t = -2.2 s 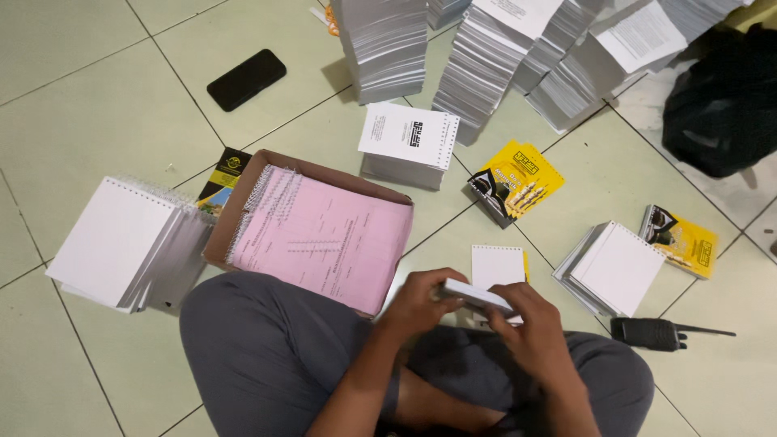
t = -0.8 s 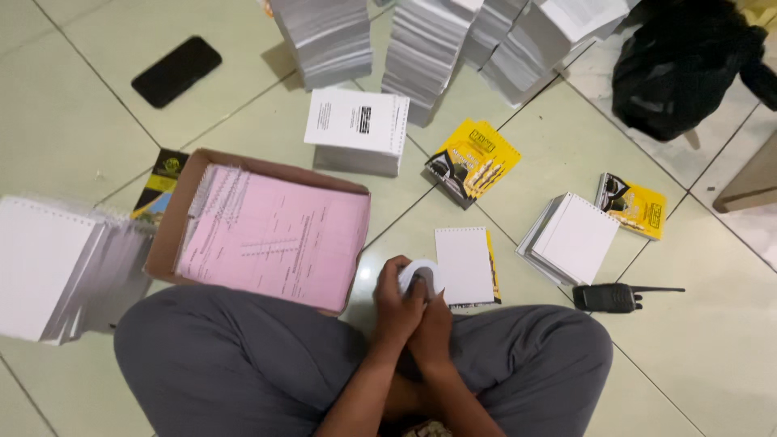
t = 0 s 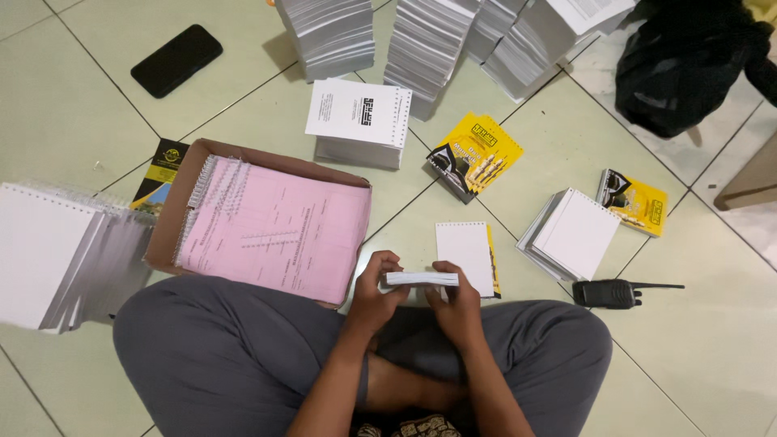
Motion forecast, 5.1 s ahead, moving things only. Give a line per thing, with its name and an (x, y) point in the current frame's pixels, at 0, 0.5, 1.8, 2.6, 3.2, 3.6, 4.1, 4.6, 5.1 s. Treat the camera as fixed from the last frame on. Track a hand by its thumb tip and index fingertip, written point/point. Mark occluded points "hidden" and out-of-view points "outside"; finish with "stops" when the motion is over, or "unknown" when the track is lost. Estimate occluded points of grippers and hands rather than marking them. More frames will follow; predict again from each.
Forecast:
stack of white punched notepad pages: (421, 279) (422, 288) (503, 289) (496, 258) (442, 263) (442, 264) (441, 266) (443, 291) (445, 302)
white and yellow notepad cover sheets: (466, 255) (466, 255) (487, 257) (461, 282) hidden hidden hidden hidden hidden
white spiral binding wire: (270, 239) (270, 239) (270, 239) (270, 239) (270, 239) (270, 239) (270, 239) (270, 239) (317, 246)
left hand: (409, 288)/(398, 263) (423, 302)/(411, 286) (476, 278)/(465, 251) (449, 253)/(427, 228) (437, 273)/(429, 237) (430, 275)/(430, 256) (428, 277)/(424, 256) (355, 230)/(349, 208) (302, 231)/(287, 224)
right hand: (429, 292)/(437, 264) (424, 296)/(428, 287) (525, 292)/(522, 276) (487, 284)/(495, 262) (450, 285)/(461, 256) (450, 281)/(455, 264) (448, 282)/(455, 269) (459, 289)/(459, 266) (464, 299)/(459, 283)

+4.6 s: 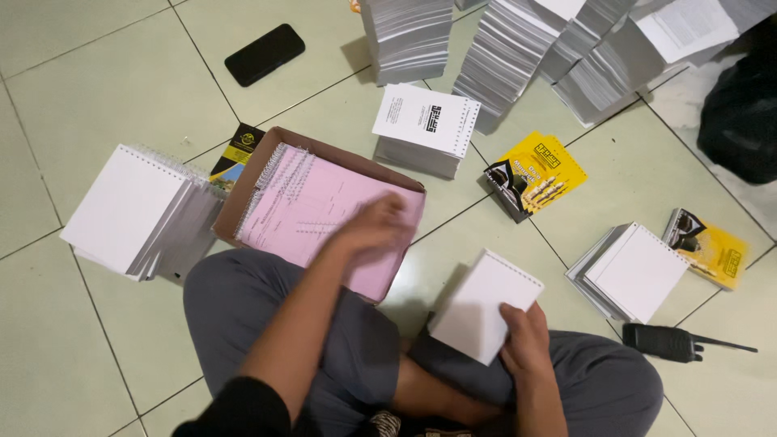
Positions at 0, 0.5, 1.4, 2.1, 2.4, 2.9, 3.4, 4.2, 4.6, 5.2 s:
stack of white punched notepad pages: (486, 307) (486, 319) (457, 334) (452, 339) stops
white spiral binding wire: (316, 227) (363, 241) (476, 274) (475, 284) (480, 293) (494, 291) (492, 290) hidden hidden hidden
left hand: (410, 232)/(407, 210) (358, 225)/(345, 216) (477, 285)/(486, 270) (466, 287)/(468, 283) (471, 286)/(468, 293) (484, 286)/(480, 294) (494, 296)/(492, 297) (500, 294)/(490, 296) (490, 286)/(484, 296) (495, 285)/(492, 296)
right hand: (504, 308)/(506, 285) (506, 319)/(502, 302) (472, 321)/(467, 305) (467, 323)/(462, 304) (477, 319)/(470, 298) (497, 299)/(487, 289) (476, 313)/(472, 312) (472, 310)/(469, 317) (471, 314)/(468, 324) (476, 318)/(466, 318)

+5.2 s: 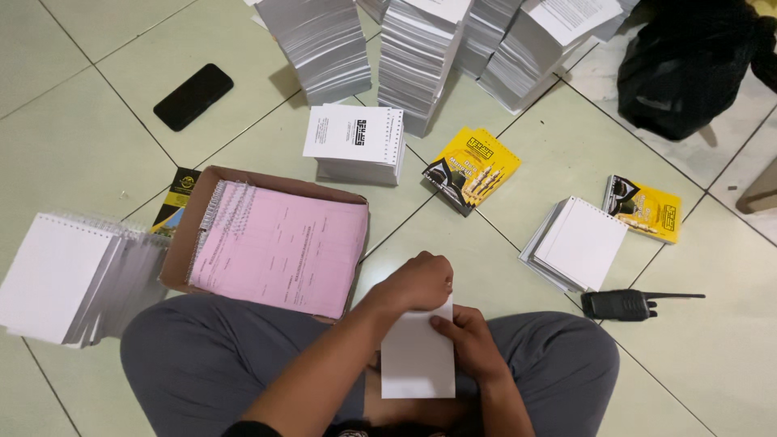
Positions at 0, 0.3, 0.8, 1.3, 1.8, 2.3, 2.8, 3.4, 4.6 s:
stack of white punched notepad pages: (418, 348) (435, 354) (431, 358) (430, 364) (430, 364) (430, 363) (430, 363) (428, 361) (429, 353)
white spiral binding wire: hidden hidden hidden (438, 296) (436, 299) (430, 300) (421, 305) (414, 305) (414, 307)
left hand: (443, 285)/(444, 296) (432, 294)/(441, 294) (432, 291)/(438, 284) (426, 299)/(429, 296) (421, 312)/(426, 303) (408, 308)/(412, 306) (404, 317)/(402, 309) (392, 314)/(390, 304) (392, 320)/(393, 303)
right hand: (433, 320)/(425, 321) (446, 311)/(443, 321) (437, 315)/(430, 322) (433, 324)/(425, 326) stops

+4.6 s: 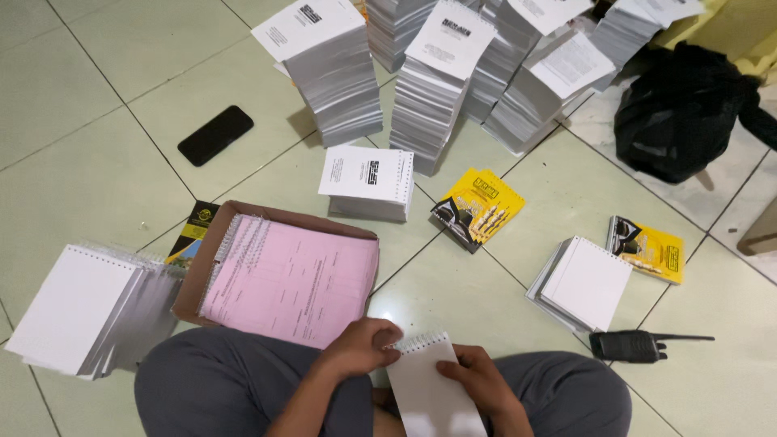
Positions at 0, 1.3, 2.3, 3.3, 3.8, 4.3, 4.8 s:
stack of white punched notepad pages: (435, 391) (431, 405) (425, 403) (414, 403) (416, 402) (419, 399) (430, 397)
white spiral binding wire: (420, 342) hidden hidden (384, 376) (390, 374) (414, 350) (427, 345)
left hand: (397, 355)/(399, 338) (422, 337)/(426, 344) (424, 343)/(427, 347) (424, 365)/(416, 354) (418, 359)/(420, 355) (406, 353)/(389, 366) (415, 354)/(411, 363)
right hand: (438, 364)/(430, 365) (427, 365)/(417, 366) (430, 356)/(425, 358) (419, 379)/(417, 379) (421, 378)/(415, 379) (422, 373)/(416, 376) (427, 362)/(415, 362)

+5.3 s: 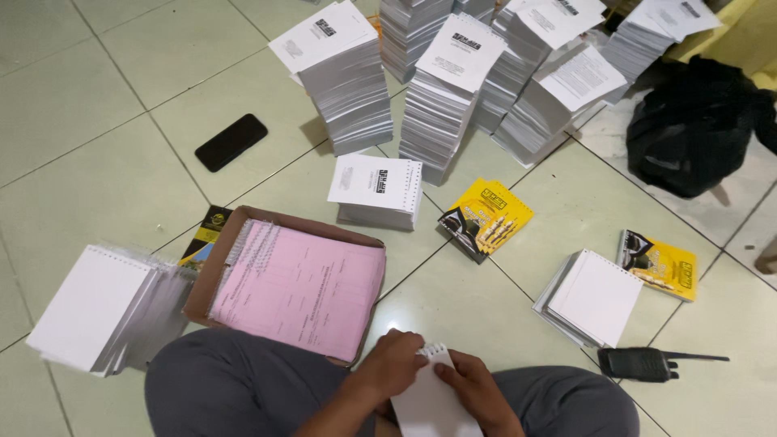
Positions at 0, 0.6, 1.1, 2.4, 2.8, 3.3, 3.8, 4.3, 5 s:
stack of white punched notepad pages: (433, 401) (435, 407) (436, 403) (437, 412) (439, 417) (436, 420) (440, 419) (439, 421) (439, 411)
white spiral binding wire: (432, 350) (429, 349) (424, 346) (423, 354) (420, 359) (418, 363) (420, 362) (418, 367) (426, 351)
left hand: (424, 358)/(410, 363) (408, 355)/(401, 366) (409, 361)/(401, 346) (400, 366)/(401, 359) (396, 372)/(396, 375) (391, 376)/(392, 377) (397, 373)/(402, 362) (390, 385)/(400, 380) (395, 358)/(410, 346)
right hand: (434, 363)/(424, 367) (437, 358)/(428, 361) (442, 353)/(432, 360) (436, 370)/(430, 355) (433, 377)/(425, 362) (431, 380)/(423, 369) (432, 380)/(424, 369) (432, 384)/(423, 370) (437, 369)/(430, 364)

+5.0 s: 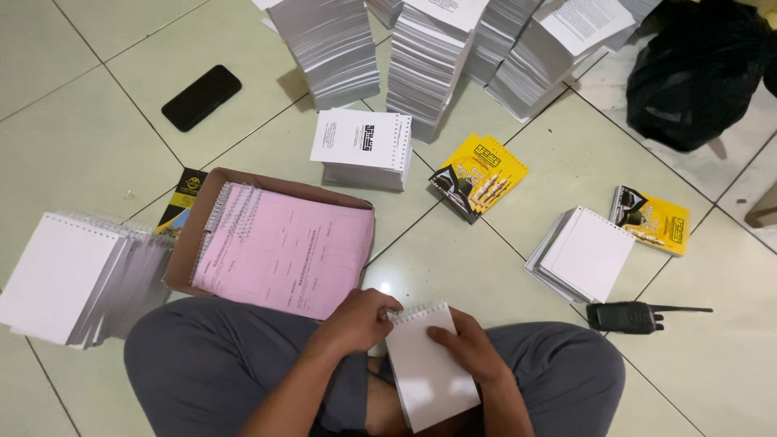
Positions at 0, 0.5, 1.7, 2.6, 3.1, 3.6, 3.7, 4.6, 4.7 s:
stack of white punched notepad pages: (431, 368) (436, 345) (441, 336) (470, 331) (468, 344) (456, 360) (458, 356) (470, 354) (463, 353)
white spiral binding wire: (418, 312) (439, 291) (450, 287) (490, 316) (492, 319) (483, 317) (483, 317) (491, 338) (485, 335)
left hand: (386, 320)/(402, 308) (411, 296)/(411, 284) (425, 296)/(424, 286) (459, 321)/(457, 315) (468, 334)/(470, 322) (464, 336)/(442, 337) (464, 335)/(441, 339) (467, 343)/(445, 346) (460, 341)/(440, 342)
right hand: (429, 329)/(422, 324) (449, 312)/(441, 299) (460, 310)/(457, 298) (482, 315)/(476, 306) (485, 325)/(475, 303) (475, 325)/(474, 315) (477, 325)/(475, 316) (482, 344)/(474, 325) (474, 338)/(467, 323)

